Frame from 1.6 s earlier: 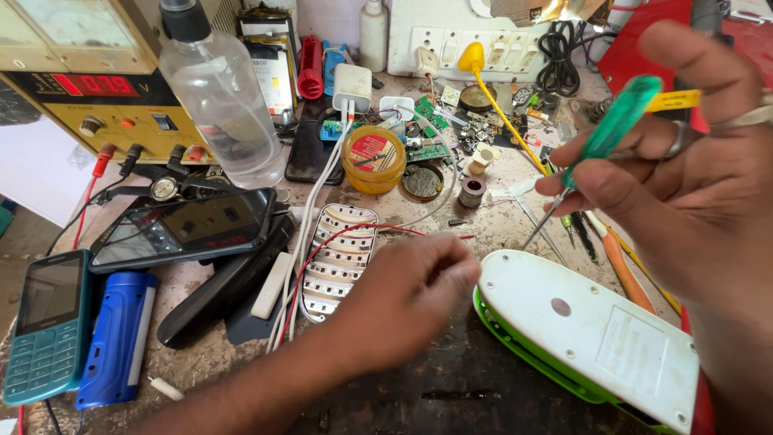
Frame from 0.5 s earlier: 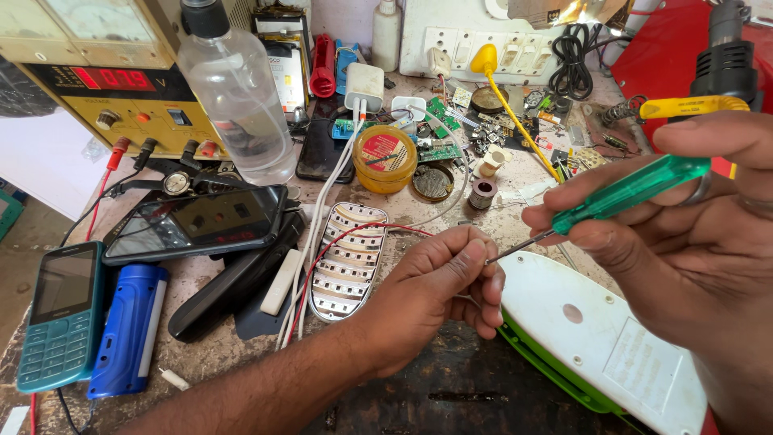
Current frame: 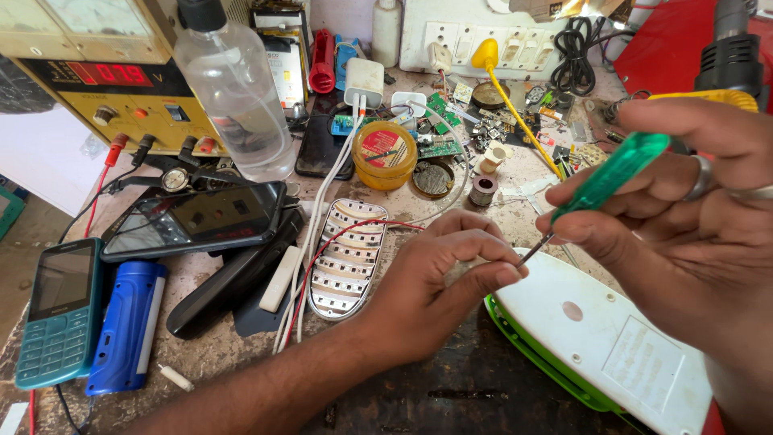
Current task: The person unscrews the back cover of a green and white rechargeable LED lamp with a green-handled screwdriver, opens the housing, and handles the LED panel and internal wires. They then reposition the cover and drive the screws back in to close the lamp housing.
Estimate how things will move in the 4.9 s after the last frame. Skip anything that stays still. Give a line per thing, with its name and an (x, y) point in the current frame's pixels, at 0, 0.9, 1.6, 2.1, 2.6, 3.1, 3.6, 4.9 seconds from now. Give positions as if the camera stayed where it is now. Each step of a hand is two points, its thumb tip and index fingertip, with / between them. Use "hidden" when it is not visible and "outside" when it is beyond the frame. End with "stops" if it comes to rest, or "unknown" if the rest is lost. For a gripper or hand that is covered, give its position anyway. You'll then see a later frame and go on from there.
green-handled screwdriver: (592, 196) (534, 227) (531, 257) (544, 260) (541, 263) (536, 262) (520, 285) (544, 258)
green and white LED lamp: (597, 341) (593, 343) (594, 346) (597, 349) (600, 351) (602, 353) (602, 353) (570, 329)
left hand: (507, 277)/(512, 272) (533, 329)/(517, 255) (533, 364)/(520, 251) (527, 373)/(528, 256) (531, 368)/(532, 258) (531, 366)/(533, 271) (537, 372)/(534, 292) (506, 393)/(498, 244)
right hand: (572, 222)/(637, 118) (524, 259)/(527, 193) (527, 290)/(516, 221) (526, 287)/(509, 195) (525, 292)/(506, 206) (529, 291)/(512, 225) (529, 305)/(488, 232) (536, 317)/(536, 240)

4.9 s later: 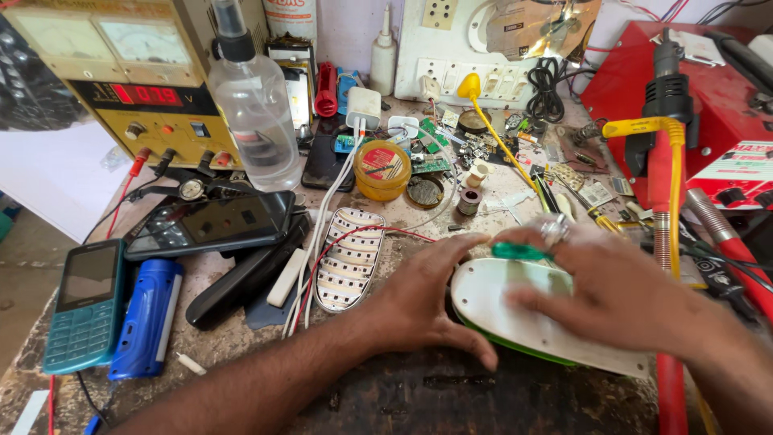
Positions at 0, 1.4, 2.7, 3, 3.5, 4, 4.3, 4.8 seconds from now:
green-handled screwdriver: (522, 251) hidden (619, 379) (604, 378) (582, 354) (551, 334) (537, 322) (538, 321)
green and white LED lamp: (546, 314) (580, 265) (575, 262) stops
silver LED reflector cover: (349, 259) (349, 259) (341, 191) (336, 201) (465, 260) (472, 287) (471, 285) (469, 281)
thin red wire: (344, 237) (344, 237) hidden (354, 171) (346, 187) stops
left hand: (492, 365)/(482, 239) (444, 348)/(442, 295) (311, 231)/(311, 193) (309, 216)/(295, 201) (435, 241)/(428, 234) (454, 268)/(442, 262) (450, 268)/(438, 260) (452, 322)/(446, 248)
right hand: (516, 300)/(515, 238) (617, 282)/(633, 182) (579, 386)/(622, 351) (571, 388)/(607, 351) (552, 354)/(564, 324) (522, 333)/(540, 301) (515, 320)/(532, 293) (515, 318)/(532, 282)

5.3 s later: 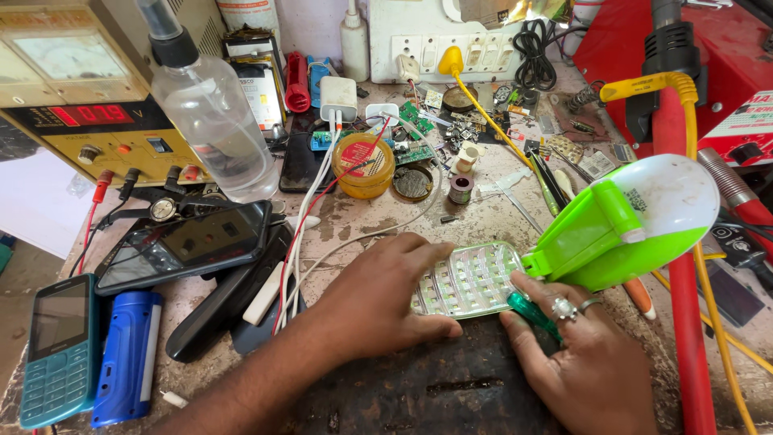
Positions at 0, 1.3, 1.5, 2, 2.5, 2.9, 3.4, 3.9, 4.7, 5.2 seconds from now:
green-handled screwdriver: (534, 318) (584, 320) (588, 320) (600, 309) (595, 310) (598, 310) (606, 314) (625, 280) (524, 271) (435, 307)
green and white LED lamp: (577, 239) (575, 259) (575, 259) (575, 259) (575, 259) (575, 259) (575, 259) (575, 259) (575, 259) (571, 268)
silver LED reflector cover: (467, 280) (481, 316) (481, 316) (481, 316) (481, 316) (481, 316) (481, 316) (481, 316) (481, 316) (458, 341)
left hand: (454, 338)/(446, 244) (349, 261)/(343, 255) (357, 262)/(350, 250) (373, 239)/(357, 240) (374, 241)/(362, 242) (378, 244)/(378, 233) (395, 237)/(385, 232) (455, 271)/(464, 261) (447, 343)/(479, 263) (399, 347)/(445, 303)
right hand: (510, 319)/(518, 275) (575, 333)/(582, 298) (580, 332)/(591, 301) (591, 328)/(606, 298) (589, 329)/(600, 304) (589, 332)/(603, 304) (599, 336)/(608, 310) (602, 293)/(673, 263) (508, 288)/(568, 205) (431, 331)/(439, 261)

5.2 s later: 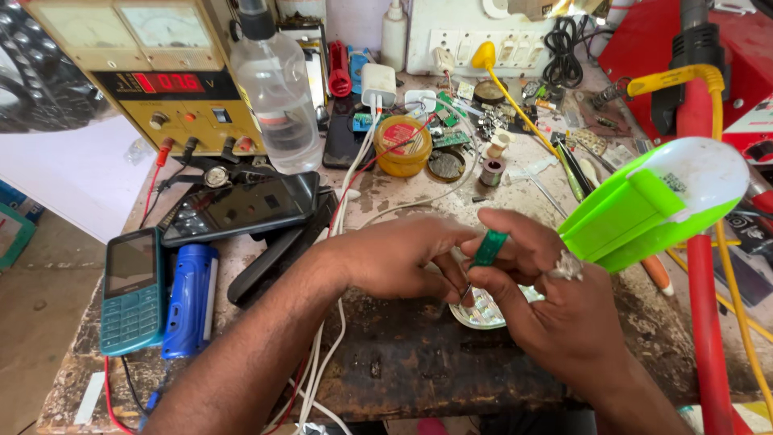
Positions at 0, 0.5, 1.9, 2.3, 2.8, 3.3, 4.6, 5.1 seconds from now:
green-handled screwdriver: (486, 256) (542, 232) (541, 242) (490, 266) (478, 275) (484, 260) (471, 245) (475, 242)
green and white LED lamp: (610, 224) (618, 216) (621, 224) (617, 231) (610, 231) (615, 233) (629, 233) (619, 236)
silver LED reflector cover: (493, 302) (502, 292) (505, 297) (497, 305) (492, 306) (496, 292) (507, 281) (504, 282)
left hand: (447, 294)/(490, 258) (463, 299)/(513, 237) (479, 306)/(485, 285) (442, 317)/(467, 306) (463, 359)/(470, 286) (468, 334)/(470, 261) (473, 312)/(439, 226) (477, 309)/(441, 247)
right hand: (480, 279)/(492, 215) (531, 249)/(572, 181) (527, 264)/(568, 199) (488, 284)/(499, 222) (484, 290)/(480, 240) (480, 283)/(501, 228) (469, 256)/(449, 204) (472, 267)/(449, 197)

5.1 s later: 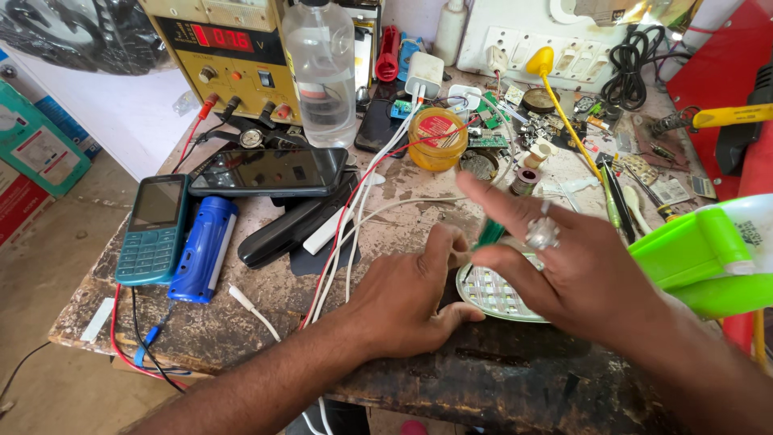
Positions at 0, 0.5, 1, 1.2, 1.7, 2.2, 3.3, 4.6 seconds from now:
green-handled screwdriver: (487, 237) (493, 250) (496, 246) (492, 253) (498, 251) (500, 254) (584, 184) (664, 175)
green and white LED lamp: (650, 263) (657, 265) (658, 259) (658, 260) (671, 258) (672, 260) (693, 262) (693, 262)
silver LED reflector cover: (512, 290) (512, 290) (515, 287) (515, 289) (518, 288) (519, 291) (545, 285) (545, 285)
left hand: (479, 314)/(454, 243) (475, 315)/(452, 256) (480, 314)/(451, 260) (477, 315)/(452, 258) (477, 316)/(451, 261) (482, 316)/(455, 263) (450, 221)/(445, 215) (528, 220)/(548, 199)
right hand: (479, 263)/(468, 185) (492, 262)/(474, 210) (493, 260)/(478, 206) (498, 267)/(476, 209) (491, 278)/(483, 211) (496, 274)/(491, 222) (576, 187)/(596, 139) (683, 178)/(758, 111)

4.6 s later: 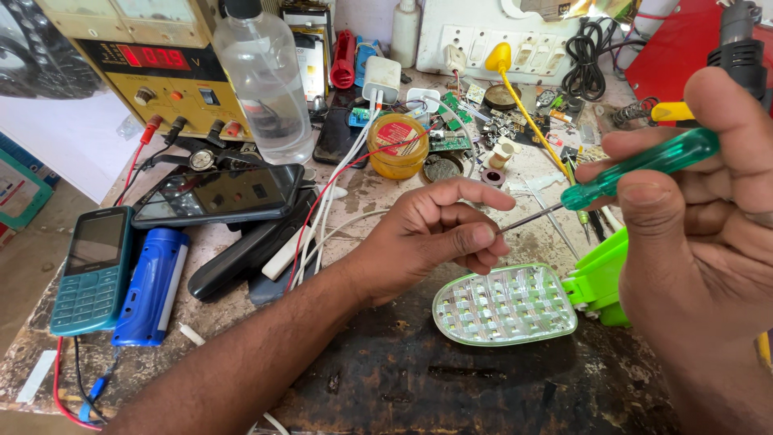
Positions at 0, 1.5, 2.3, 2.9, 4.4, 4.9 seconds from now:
green-handled screwdriver: (614, 181) (586, 216) (579, 226) (574, 235) (568, 235) (569, 244)
left hand: (485, 232)/(506, 207) (522, 259)/(546, 204) (536, 310)/(543, 208) (535, 309)/(551, 245) (538, 335)/(530, 257) (540, 335)/(530, 251)
right hand: (632, 184)/(701, 109) (579, 229)/(606, 196) (574, 233)/(645, 258) (597, 216)/(602, 187) (590, 244)/(577, 196) (592, 230)/(580, 184)

